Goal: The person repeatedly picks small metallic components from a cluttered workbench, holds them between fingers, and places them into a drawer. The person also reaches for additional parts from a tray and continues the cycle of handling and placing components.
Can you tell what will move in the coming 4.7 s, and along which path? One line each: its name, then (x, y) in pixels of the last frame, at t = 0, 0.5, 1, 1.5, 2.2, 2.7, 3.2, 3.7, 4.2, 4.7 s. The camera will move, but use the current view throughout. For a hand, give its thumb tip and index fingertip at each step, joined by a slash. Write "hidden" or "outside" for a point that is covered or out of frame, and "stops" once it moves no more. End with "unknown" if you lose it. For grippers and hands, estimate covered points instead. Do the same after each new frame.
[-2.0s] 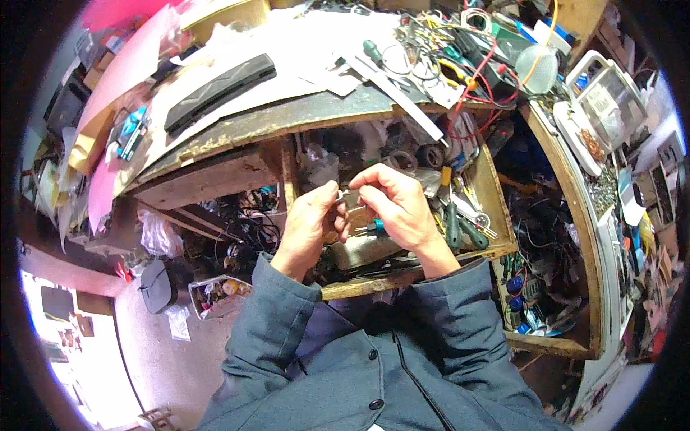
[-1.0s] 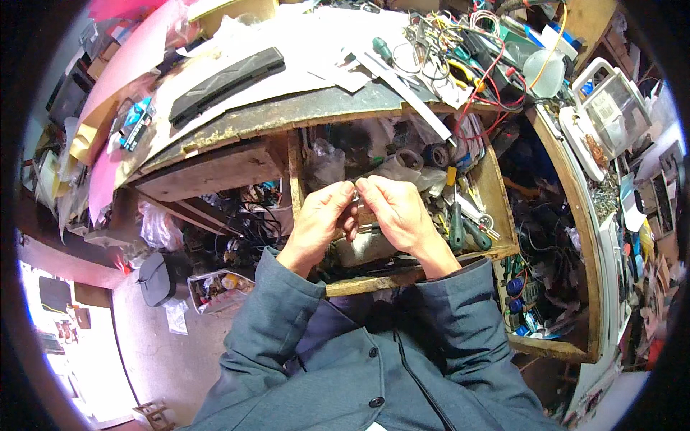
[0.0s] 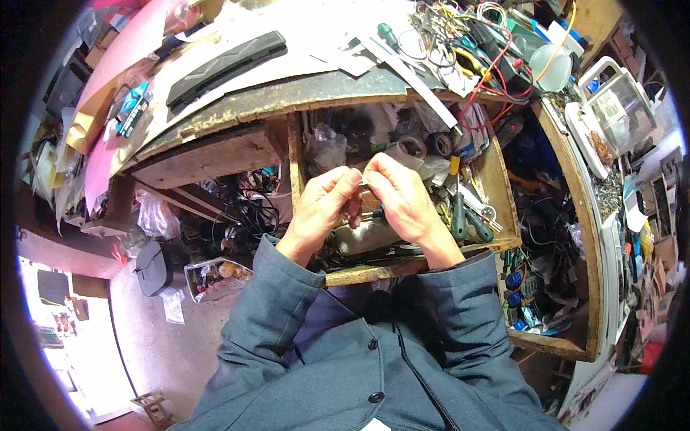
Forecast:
small square metal component: (362, 183) (359, 180) (359, 181) (360, 182) (361, 179) (360, 182) (361, 179) (359, 179) (353, 168) (343, 160)
left hand: (357, 175)/(363, 191) (364, 191)/(362, 175) (364, 190)/(361, 174) (363, 193)/(362, 177) (363, 190)/(361, 174) (364, 193)/(361, 177) (363, 191)/(362, 175) (362, 190)/(360, 174) (342, 166)/(352, 170) (330, 159)/(346, 163)
right hand: (370, 172)/(371, 180) (368, 172)/(376, 183) (368, 172)/(371, 181) (366, 172)/(374, 183) (370, 173)/(379, 182) (368, 173)/(376, 184) (369, 173)/(374, 182) (369, 172)/(373, 180) (372, 180)/(384, 181) (362, 214)/(363, 208)

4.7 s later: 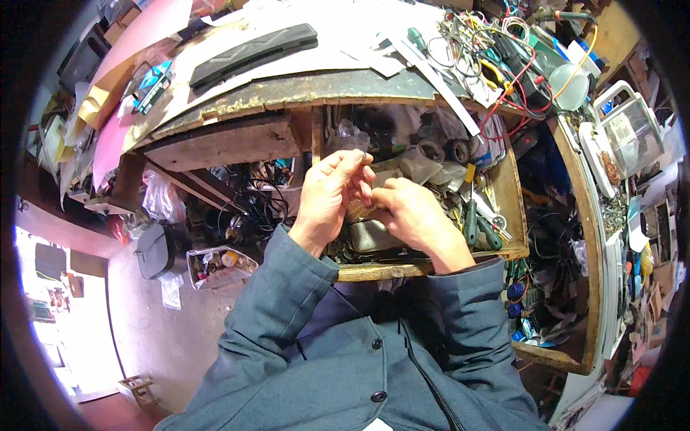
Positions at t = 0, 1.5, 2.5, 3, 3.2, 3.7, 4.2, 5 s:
small square metal component: (365, 157) (367, 163) (385, 174) (446, 174) (478, 201) (474, 208) (468, 204) hidden
left hand: (353, 155)/(368, 160) (370, 174)/(368, 154) (379, 183)/(381, 165) (376, 173)/(387, 174) (376, 177)/(385, 177) (377, 192)/(388, 188) (371, 199)/(378, 198) (376, 196)/(380, 198)
right hand: (377, 212)/(378, 207) (392, 173)/(390, 161) (395, 169)/(391, 161) (454, 180)/(452, 170) (482, 210)/(482, 201) (478, 217)/(475, 211) (466, 217)/(466, 214) (463, 229)/(464, 228)

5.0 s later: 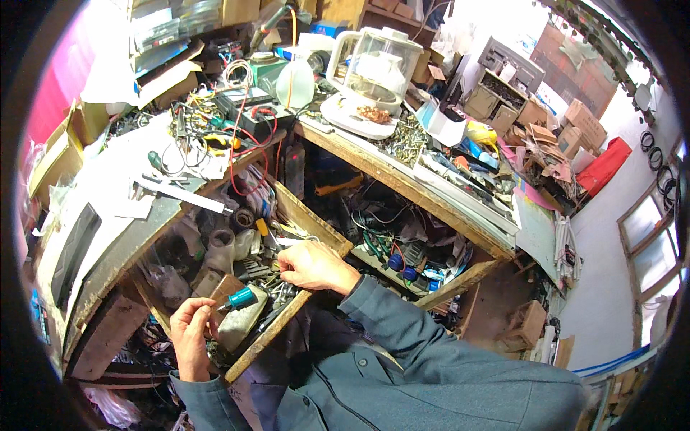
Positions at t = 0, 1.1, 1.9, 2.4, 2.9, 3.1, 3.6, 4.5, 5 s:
left hand: (206, 305)/(211, 304) (214, 312)/(215, 301) (205, 308)/(213, 303) (179, 297)/(186, 288) (244, 318)/(229, 315) (251, 328)/(228, 318) (248, 330)/(224, 318) (240, 333)/(216, 314) (236, 332)/(214, 318)
right hand: (288, 272)/(291, 270) (290, 269)/(288, 268) (291, 269)/(291, 269) (290, 257)/(290, 253) (292, 262)/(291, 257) (291, 265)/(294, 263) (291, 264)/(295, 259) (276, 254)/(273, 228) (273, 253)/(265, 228)

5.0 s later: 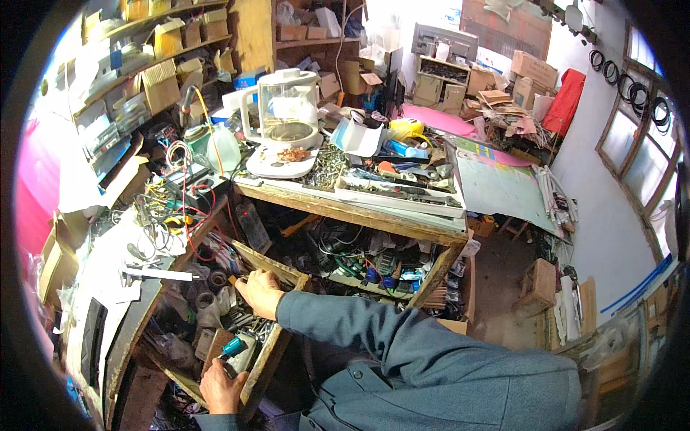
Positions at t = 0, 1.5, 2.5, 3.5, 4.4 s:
small silver metal component: hidden hidden (417, 107) (220, 319) (215, 320)
left hand: (243, 376)/(221, 368) (251, 384)/(235, 382) (249, 386)/(231, 381) (234, 330)/(234, 323) (217, 322)/(218, 324)
right hand: (256, 300)/(243, 280) (438, 118)/(436, 118) (422, 109)/(421, 104) (221, 316)/(218, 313) (287, 315)/(281, 313)

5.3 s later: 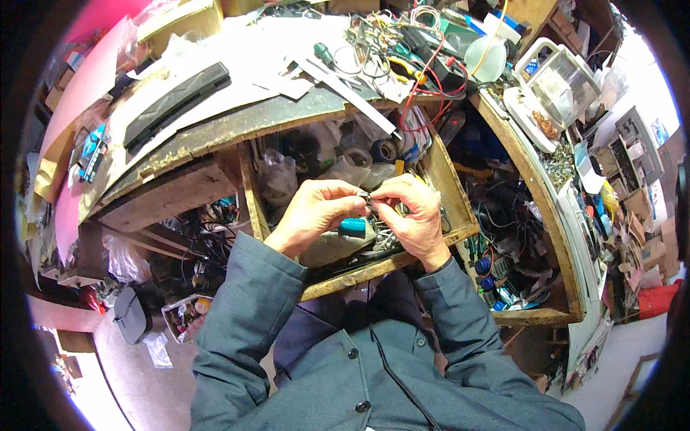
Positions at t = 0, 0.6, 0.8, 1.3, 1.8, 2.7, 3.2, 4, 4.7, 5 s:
left hand: (360, 203)/(364, 199) (362, 212)/(364, 206) (363, 210)/(366, 199) (367, 210)/(368, 199) (357, 196)/(362, 183) (366, 209)/(368, 193) (364, 207)/(367, 193) (360, 212)/(362, 199) (356, 211)/(355, 200) (348, 208)/(349, 198)
right hand: (377, 203)/(377, 195) (375, 194)/(373, 197) (376, 192)/(373, 195) (377, 194)/(368, 198) (384, 194)/(384, 185) (380, 201)/(378, 195) (379, 198)/(374, 199) (374, 203)/(375, 193) (379, 188)/(382, 200) (366, 196)/(365, 191)

